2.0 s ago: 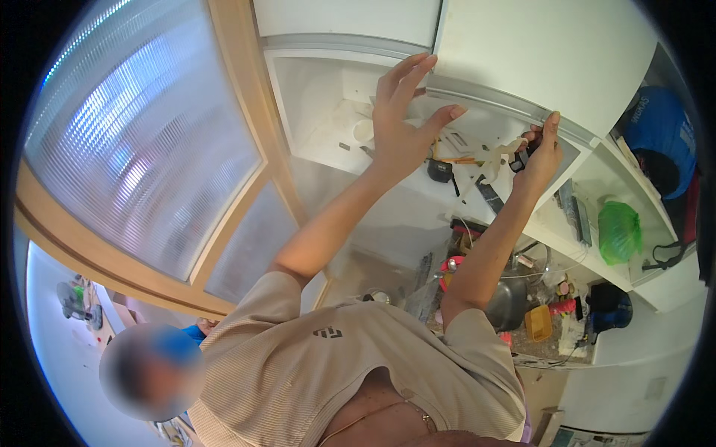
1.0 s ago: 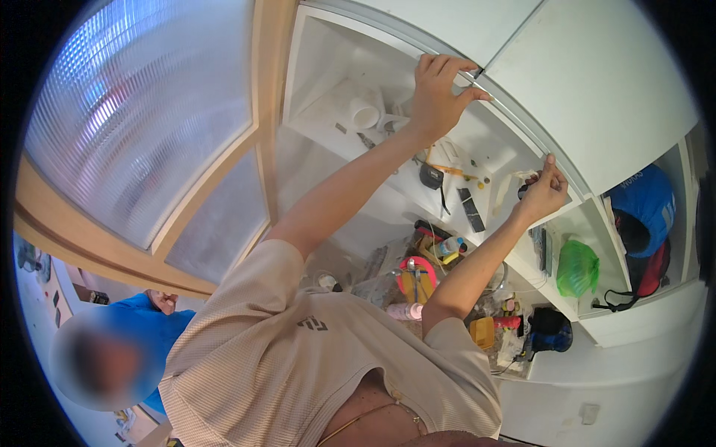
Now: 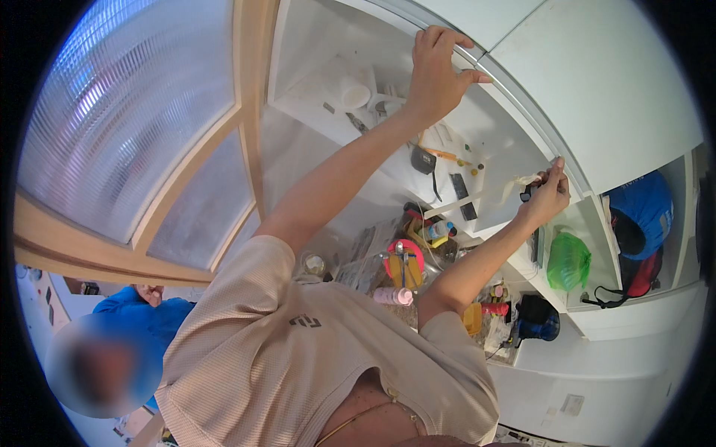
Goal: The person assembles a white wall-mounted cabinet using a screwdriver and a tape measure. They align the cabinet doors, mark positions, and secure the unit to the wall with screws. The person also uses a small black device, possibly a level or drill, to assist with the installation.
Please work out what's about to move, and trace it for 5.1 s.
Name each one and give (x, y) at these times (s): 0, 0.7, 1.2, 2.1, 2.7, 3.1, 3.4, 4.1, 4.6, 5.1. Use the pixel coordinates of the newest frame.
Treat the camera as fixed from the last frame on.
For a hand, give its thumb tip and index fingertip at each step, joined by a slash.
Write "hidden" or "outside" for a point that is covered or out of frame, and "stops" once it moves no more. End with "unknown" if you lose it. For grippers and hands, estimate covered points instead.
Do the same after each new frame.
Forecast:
small black device: (531, 189) (530, 187) (533, 182) (544, 198) (552, 212) (553, 210) (532, 222) hidden hidden (550, 186)
strip of masking tape: (510, 187) (508, 185) (509, 183) (515, 202) (534, 208) (533, 207) (517, 215) (523, 200) (528, 189) (533, 185)
white cabinet door with metal edge: (595, 89) (602, 87) (605, 83) (609, 80) (599, 87) (596, 98) (605, 97) (585, 137) (603, 125) (594, 81)
left hand: (488, 77)/(471, 50) (483, 76)/(474, 60) (484, 75)/(479, 63) (480, 84)/(470, 55) (485, 76)/(470, 56) (482, 71)/(473, 51) (480, 88)/(476, 60) (501, 121)/(528, 92) (505, 139)/(528, 91) (498, 122)/(512, 70)
right hand: (562, 160)/(549, 173) (563, 159)/(548, 174) (557, 152)/(561, 166) (565, 175)/(582, 183) (578, 187)/(580, 201) (578, 186)/(579, 200) (560, 191)/(569, 203) (541, 192)/(553, 200) (573, 179)/(581, 179) (585, 171)/(590, 183)

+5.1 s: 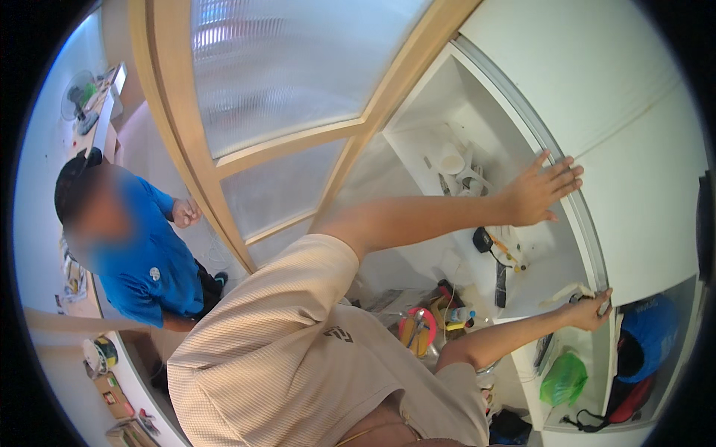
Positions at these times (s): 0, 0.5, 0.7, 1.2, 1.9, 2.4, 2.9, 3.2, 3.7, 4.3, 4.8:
black tape measure: (482, 239) (482, 239) (482, 239) (482, 239) (482, 239) (482, 239) (482, 239) (492, 238) (495, 253) (503, 251) (576, 350)
small black device: (576, 298) (582, 306) (574, 308) (549, 312) (507, 318) (452, 276) hidden hidden hidden hidden hidden
strip of masking tape: (563, 294) (565, 305) (575, 307) (550, 302) (505, 293) (432, 256) hidden hidden hidden hidden (529, 327)
white cabinet door with metal edge: (638, 207) (645, 212) (651, 211) (656, 212) (648, 222) stops
left hand: (556, 224)/(580, 184) (555, 222)/(580, 186) (555, 221)/(578, 189) (550, 228)/(576, 194) (504, 257)/(529, 235) (448, 243)/(449, 251) (486, 207)/(499, 203) (488, 217)/(501, 214) (476, 229)/(484, 221) (475, 222)/(481, 219) (563, 178)/(576, 177)
right hand: (610, 289)/(610, 304) (612, 293)/(609, 302) (614, 298)/(611, 303) (607, 320)/(611, 318) (527, 299)/(535, 290) (474, 260)/(483, 255) (462, 228)/(473, 230) (469, 230)/(484, 230) (471, 243)/(490, 236) (472, 241)/(485, 230) (561, 325)/(578, 322)

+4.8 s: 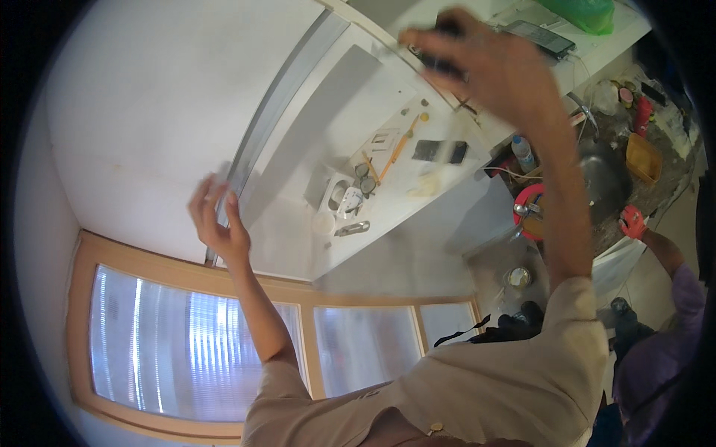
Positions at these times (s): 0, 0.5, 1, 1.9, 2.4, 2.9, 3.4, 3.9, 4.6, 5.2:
black tape measure: (443, 49) hidden hidden hidden outside (358, 1) outside stops
strip of masking tape: (439, 162) (462, 119) (485, 74) (496, 37) (494, 40) (464, 65) (489, 49) (467, 48) (478, 50) (473, 47)
left hand: (235, 195)/(224, 183) (215, 169)/(190, 151) (209, 165)/(188, 150) (298, 33)/(290, 33) (305, 30)/(301, 19) (311, 23)/(307, 14) stops
right hand: (428, 82)/(409, 45) outside outside outside outside outside outside outside outside outside

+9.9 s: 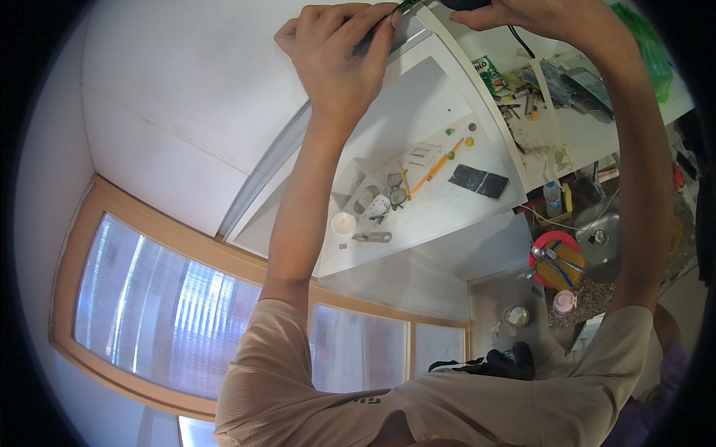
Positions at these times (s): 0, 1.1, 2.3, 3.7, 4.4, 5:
black tape measure: (465, 4) (472, 15) (479, 32) (476, 26) (471, 284) (435, 334)
strip of masking tape: (545, 92) (552, 114) (555, 120) (550, 118) hidden hidden
right hand: (473, 14)/outside (483, 30)/outside (490, 40)/(456, 4) (492, 45)/(464, 10) (459, 302)/(468, 276) (449, 328)/(453, 312)

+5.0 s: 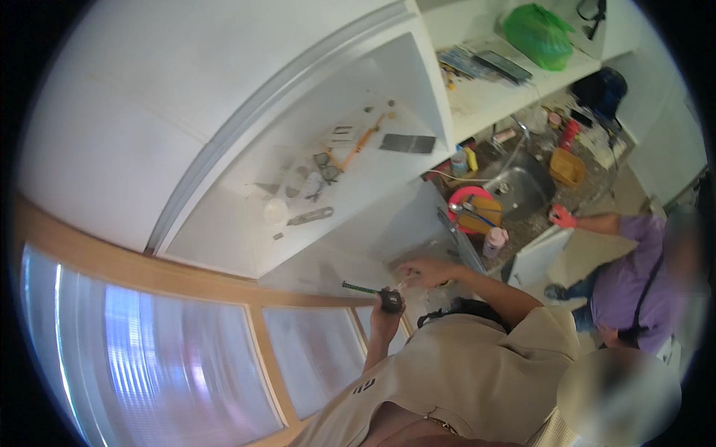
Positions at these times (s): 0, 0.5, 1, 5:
small black device: hidden (525, 316) (508, 294) (367, 165)
left hand: (375, 296)/(387, 288) (379, 285)/(388, 281) (428, 350)/(428, 352) (422, 342)/(420, 343)
right hand: (406, 288)/(402, 274) (513, 300)/(512, 304) (492, 289)/(491, 291) (362, 168)/(354, 152)

